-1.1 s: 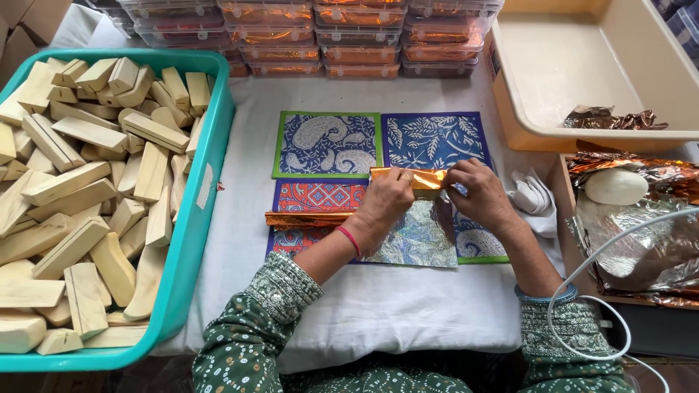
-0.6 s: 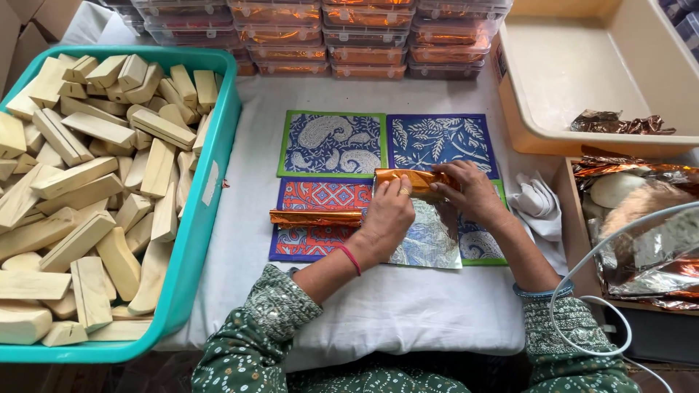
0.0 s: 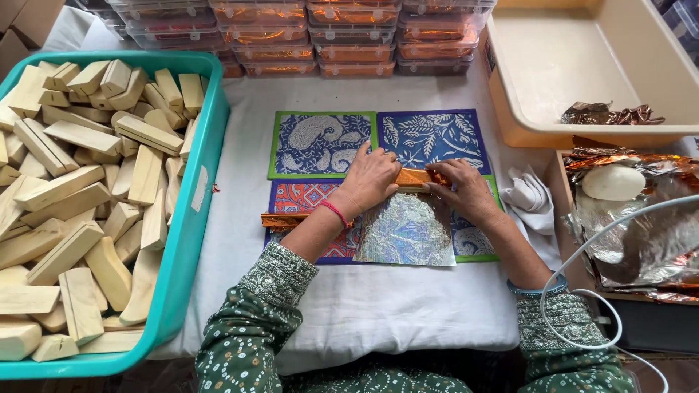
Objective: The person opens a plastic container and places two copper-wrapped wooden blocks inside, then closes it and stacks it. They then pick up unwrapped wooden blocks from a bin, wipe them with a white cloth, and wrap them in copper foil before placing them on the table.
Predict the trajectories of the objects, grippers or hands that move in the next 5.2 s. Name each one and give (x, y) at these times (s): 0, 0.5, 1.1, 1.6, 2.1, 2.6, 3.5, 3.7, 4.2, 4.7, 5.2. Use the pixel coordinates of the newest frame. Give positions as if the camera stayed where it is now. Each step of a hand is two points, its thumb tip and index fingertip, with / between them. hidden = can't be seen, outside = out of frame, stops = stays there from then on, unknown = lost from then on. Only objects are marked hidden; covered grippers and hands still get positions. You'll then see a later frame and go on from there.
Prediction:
wooden block wrapped in copper foil: (413, 179) (413, 180) (414, 168) (409, 166) (405, 168) (406, 170) (399, 172) stops
left hand: (396, 189)/(391, 175) (394, 187)/(392, 172) (391, 172)/(408, 133) (371, 171)/(381, 136) (421, 252)/(414, 215) (421, 250)/(415, 219) (427, 258)/(420, 222) (427, 259)/(420, 221) (428, 259)/(420, 222) (428, 258)/(422, 220) (433, 253)/(428, 215)
right hand: (424, 189)/(429, 169) (430, 189)/(433, 170) (430, 177)/(430, 155) (428, 176)/(427, 160) (424, 179)/(426, 161) (422, 180)/(425, 159) (423, 181)/(422, 166) (422, 184)/(421, 169) (410, 191)/(419, 177) (417, 182)/(426, 171) (415, 181)/(416, 162)

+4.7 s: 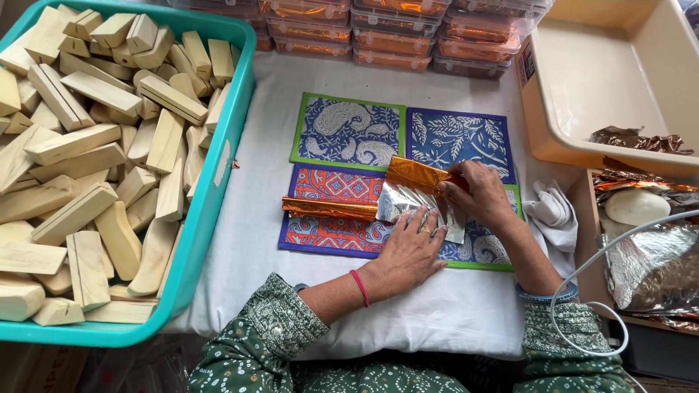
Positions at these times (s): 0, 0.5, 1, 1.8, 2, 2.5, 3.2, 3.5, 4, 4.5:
wooden block wrapped in copper foil: (424, 178) (425, 173) (423, 179) (423, 188) (422, 186) (417, 189) (387, 176) (331, 180) (326, 180) (332, 183)
left hand: (445, 265)/(442, 225) (450, 259)/(449, 221) (449, 262)/(449, 225) (449, 264)/(449, 229) (449, 265)/(449, 229) (448, 268)/(450, 229) (430, 283)/(439, 247) stops
right hand: (442, 185)/(453, 175) (441, 184)/(445, 165) (435, 197)/(441, 176) (439, 195)/(447, 186) (435, 198)/(438, 174) (425, 204)/(434, 196) (403, 192)/(404, 170) (350, 190)/(351, 169) (349, 191)/(346, 160) (368, 196)/(364, 174)

